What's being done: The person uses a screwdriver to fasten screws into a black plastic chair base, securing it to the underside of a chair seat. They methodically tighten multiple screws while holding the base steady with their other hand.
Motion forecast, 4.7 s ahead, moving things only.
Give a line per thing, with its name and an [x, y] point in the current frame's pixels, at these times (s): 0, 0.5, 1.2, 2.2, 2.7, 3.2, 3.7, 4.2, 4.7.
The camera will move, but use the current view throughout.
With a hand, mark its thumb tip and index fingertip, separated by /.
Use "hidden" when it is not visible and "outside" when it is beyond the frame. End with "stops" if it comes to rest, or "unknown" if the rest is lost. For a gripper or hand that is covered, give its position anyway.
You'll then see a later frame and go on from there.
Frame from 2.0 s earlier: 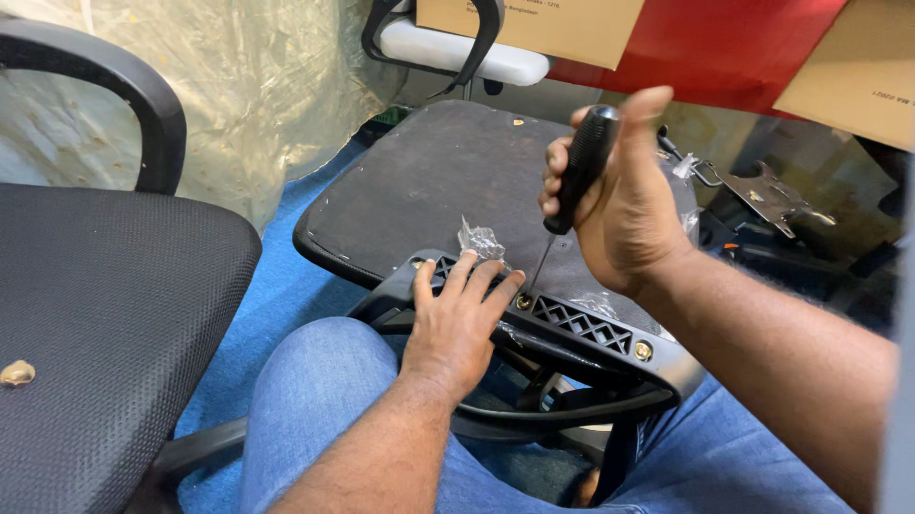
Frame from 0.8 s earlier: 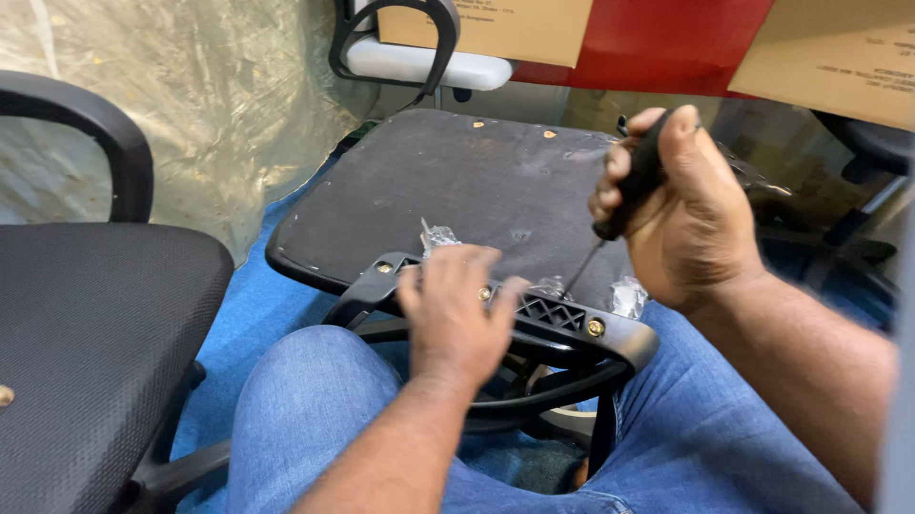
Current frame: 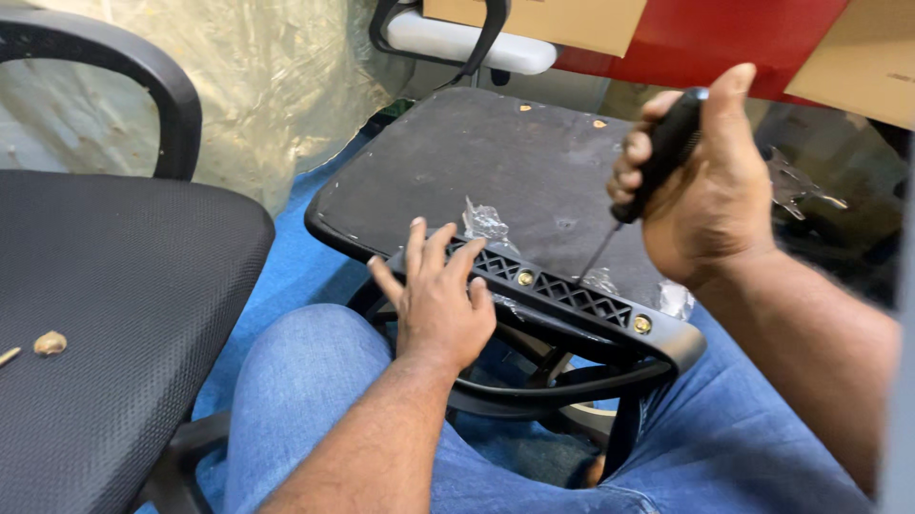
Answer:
black-handled screwdriver: [650, 171] [728, 212] [694, 199] [722, 225] [712, 215] [682, 217] [711, 210] [697, 217] [698, 211]
left hand: [491, 289]/[488, 244] [645, 367]/[611, 283] [642, 361]/[613, 290] stops
right hand: [757, 73]/[660, 124] [879, 116]/[750, 170] [770, 86]/[709, 134] [776, 106]/[750, 192] [783, 76]/[724, 162] [753, 94]/[685, 144] [766, 86]/[721, 148] [756, 84]/[718, 150] [808, 85]/[700, 129]

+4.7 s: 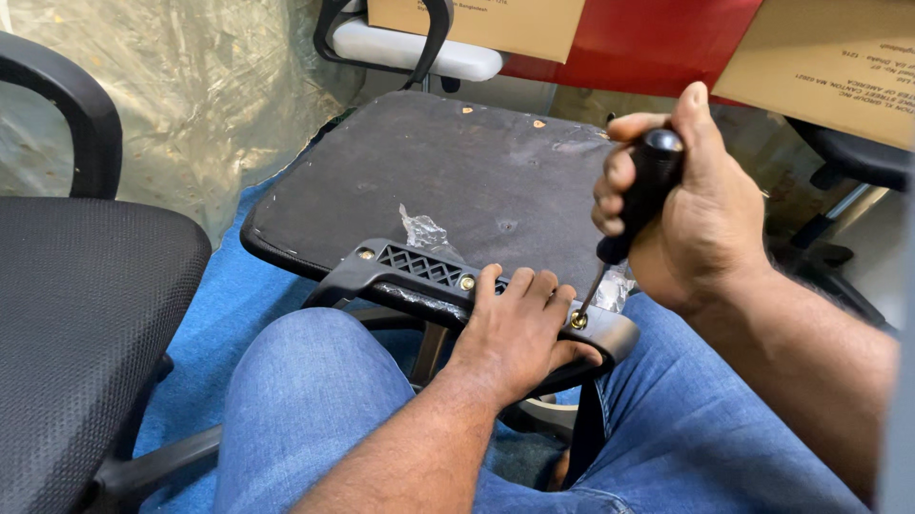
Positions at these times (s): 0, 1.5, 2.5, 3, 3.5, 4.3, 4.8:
black-handled screwdriver: [632, 211] [544, 192] [672, 198] [651, 190] [609, 180] [607, 188] [601, 184]
brass screw: [578, 320] [571, 329] [581, 297] [577, 294] [572, 291] stops
left hand: [598, 357]/[564, 289] [443, 283]/[403, 320] [572, 295]/[519, 306] [567, 295]/[505, 315] [564, 293]/[504, 315] stops
right hand: [720, 85]/[630, 131] [527, 170]/[533, 152] [718, 153]/[705, 139] [647, 190]/[667, 119] [594, 194]/[625, 86] [617, 144]/[624, 96] [622, 141]/[624, 89]

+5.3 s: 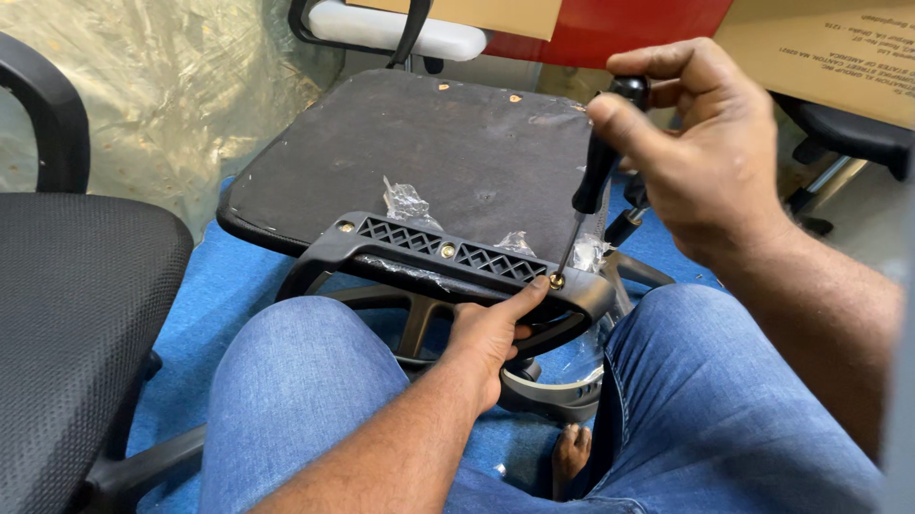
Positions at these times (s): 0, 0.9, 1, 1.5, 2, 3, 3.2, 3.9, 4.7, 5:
black-handled screwdriver: [599, 166] [593, 175] [584, 181] [598, 183] [636, 186] [627, 170] [613, 180] [612, 178] [620, 161] [619, 159]
brass screw: [556, 281] hidden hidden hidden hidden hidden hidden [564, 284] [578, 271] [574, 275]
left hand: [547, 286]/[530, 303] [593, 255]/[562, 235] [585, 250]/[568, 245] [577, 261]/[574, 242] [577, 264]/[578, 261] [573, 255]/[573, 245] [555, 263]/[534, 269] [542, 281]/[528, 314] stops
right hand: [613, 93]/[612, 68] [609, 120]/[606, 82] [628, 107]/[615, 63] [641, 95]/[637, 46] [644, 89]/[643, 36] [627, 125]/[634, 77] [605, 146]/[628, 68] [625, 119]/[621, 80] [696, 66]/[621, 77] [699, 77]/[619, 96]

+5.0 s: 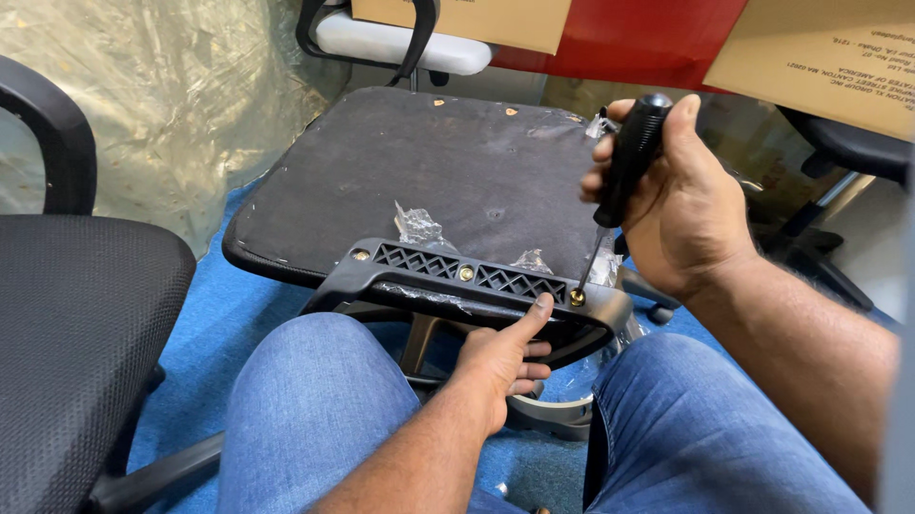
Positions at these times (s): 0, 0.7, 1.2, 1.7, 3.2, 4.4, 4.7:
black-handled screwdriver: [620, 183] [617, 179] [634, 178] [630, 181] [645, 171] [647, 164] [642, 162]
right hand: [700, 105]/[620, 120] [675, 126]/[608, 137] [715, 120]/[616, 147] [694, 135]/[622, 155] [616, 194]/[622, 166] [640, 189]/[631, 172] [635, 183]/[621, 164]

